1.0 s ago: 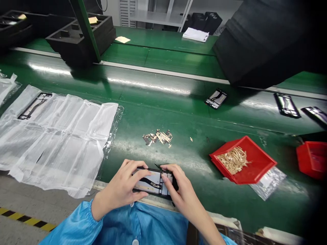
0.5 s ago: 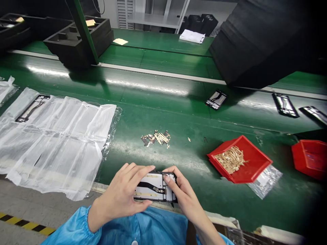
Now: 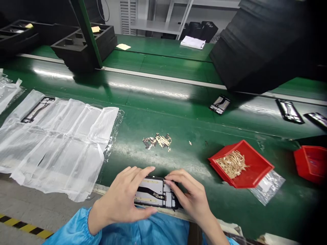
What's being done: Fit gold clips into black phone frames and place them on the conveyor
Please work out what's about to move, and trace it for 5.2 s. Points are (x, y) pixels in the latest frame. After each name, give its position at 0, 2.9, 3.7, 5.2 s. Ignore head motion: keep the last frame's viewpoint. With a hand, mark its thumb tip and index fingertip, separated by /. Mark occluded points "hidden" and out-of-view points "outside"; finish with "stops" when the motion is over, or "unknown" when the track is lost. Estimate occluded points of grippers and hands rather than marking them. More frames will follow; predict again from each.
black phone frame: (156, 193) (206, 103) stops
black phone frame: (38, 110) hidden (145, 179) (145, 179)
right hand: (169, 180)/(167, 181) (163, 140)/(163, 142) (164, 138)/(164, 143) (163, 143)/(161, 143)

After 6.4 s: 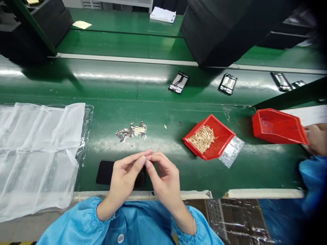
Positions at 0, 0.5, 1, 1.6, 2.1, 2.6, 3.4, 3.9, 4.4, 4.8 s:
black phone frame: (120, 174) (120, 174) (120, 174) (123, 174) (129, 172) (128, 168) (126, 170) (118, 173) (108, 177) (111, 178)
small gold clip strip: (147, 157) (149, 169) (149, 177) (139, 179) (145, 161) (133, 159) (131, 158) (125, 159) (119, 159) (113, 160)
left hand: (144, 159)/(148, 151) (150, 173)/(149, 182) (147, 181)/(148, 185) (136, 193)/(136, 166) (118, 165)/(125, 160) (121, 187)/(124, 154) (124, 181)/(126, 160) unknown
right hand: (148, 161)/(145, 161) (171, 167)/(165, 162) (188, 160)/(186, 156) (153, 173)/(146, 174) (149, 161)/(147, 163) (137, 159)/(138, 164) (139, 164)/(139, 155) unknown

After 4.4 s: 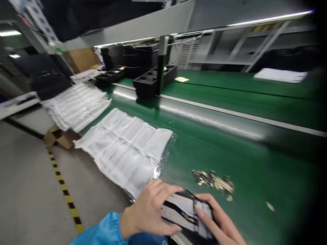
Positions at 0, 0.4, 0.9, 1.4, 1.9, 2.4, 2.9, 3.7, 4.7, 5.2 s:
black phone frame: (185, 212) (190, 216) (191, 219) (189, 218) (190, 218) (192, 219) (203, 228) (207, 231) (207, 229) (230, 166)
small gold clip strip: (200, 204) (195, 200) (197, 211) (198, 212) (197, 214) hidden hidden hidden hidden hidden
left hand: (186, 236)/(184, 191) (178, 227)/(190, 194) (180, 236)/(187, 205) (178, 236)/(187, 204) (178, 235)/(187, 204) (180, 233)/(188, 204) (186, 237)/(195, 208) (199, 237)/(199, 210) (190, 222)/(198, 215) (214, 166)/(211, 153)

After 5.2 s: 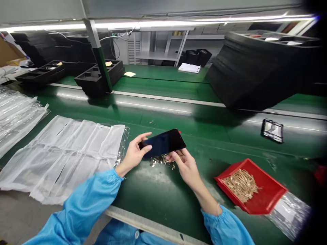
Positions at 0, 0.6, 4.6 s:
black phone frame: (162, 144) (161, 149) (146, 137)
left hand: (154, 148)/(152, 137) (163, 158)/(158, 148) (150, 145)/(140, 130)
right hand: (172, 152)/(171, 147) (170, 156)/(166, 152) unknown

